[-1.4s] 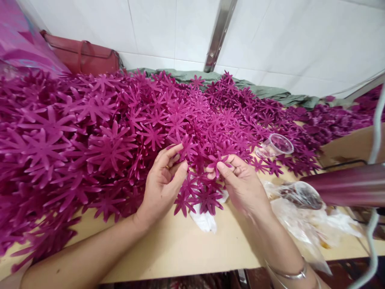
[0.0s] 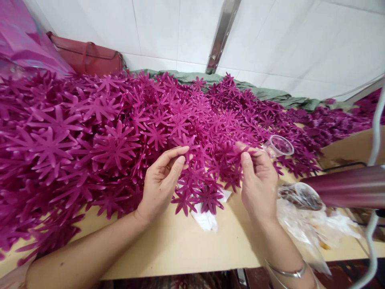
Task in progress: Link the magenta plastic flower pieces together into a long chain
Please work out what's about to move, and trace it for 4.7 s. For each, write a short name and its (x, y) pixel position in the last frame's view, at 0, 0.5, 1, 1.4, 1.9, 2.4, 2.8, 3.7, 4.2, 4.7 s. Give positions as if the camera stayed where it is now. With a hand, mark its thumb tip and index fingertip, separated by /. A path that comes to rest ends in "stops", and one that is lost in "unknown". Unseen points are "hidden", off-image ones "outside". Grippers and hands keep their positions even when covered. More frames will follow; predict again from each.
magenta plastic flower piece: (196, 154) (202, 165) (202, 169) (203, 171) (202, 170) (200, 169) (195, 165) (190, 162) (190, 158) (190, 163)
left hand: (185, 160)/(188, 150) (205, 175)/(200, 166) (202, 172)/(200, 175) (203, 174)/(201, 180) (200, 172)/(197, 177) (199, 171)/(198, 174) (191, 163)/(192, 166) (187, 161)/(187, 162) stops
right hand: (243, 153)/(242, 149) (208, 171)/(208, 170) (207, 174)/(205, 175) (209, 172)/(207, 176) (206, 173)/(209, 171) (205, 172)/(205, 170) (220, 153)/(220, 161) (240, 139)/(249, 123) (198, 157)/(194, 161) (216, 148)/(211, 156)

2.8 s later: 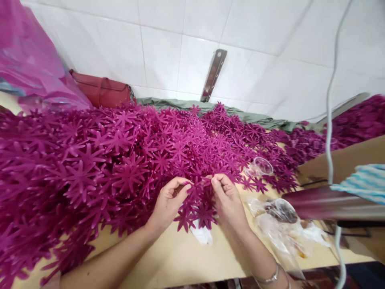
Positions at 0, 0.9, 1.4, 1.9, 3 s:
magenta plastic flower piece: (194, 186) (189, 183) (189, 180) (189, 184) (183, 175)
left hand: (190, 185)/(191, 187) (187, 183)/(186, 183) (187, 184)/(188, 186) (188, 183)/(188, 184) (186, 181)/(178, 163)
right hand: (213, 177)/(213, 183) (228, 167)/(234, 154) (195, 180)/(192, 184) (210, 172)/(206, 179) (209, 176)/(211, 175)

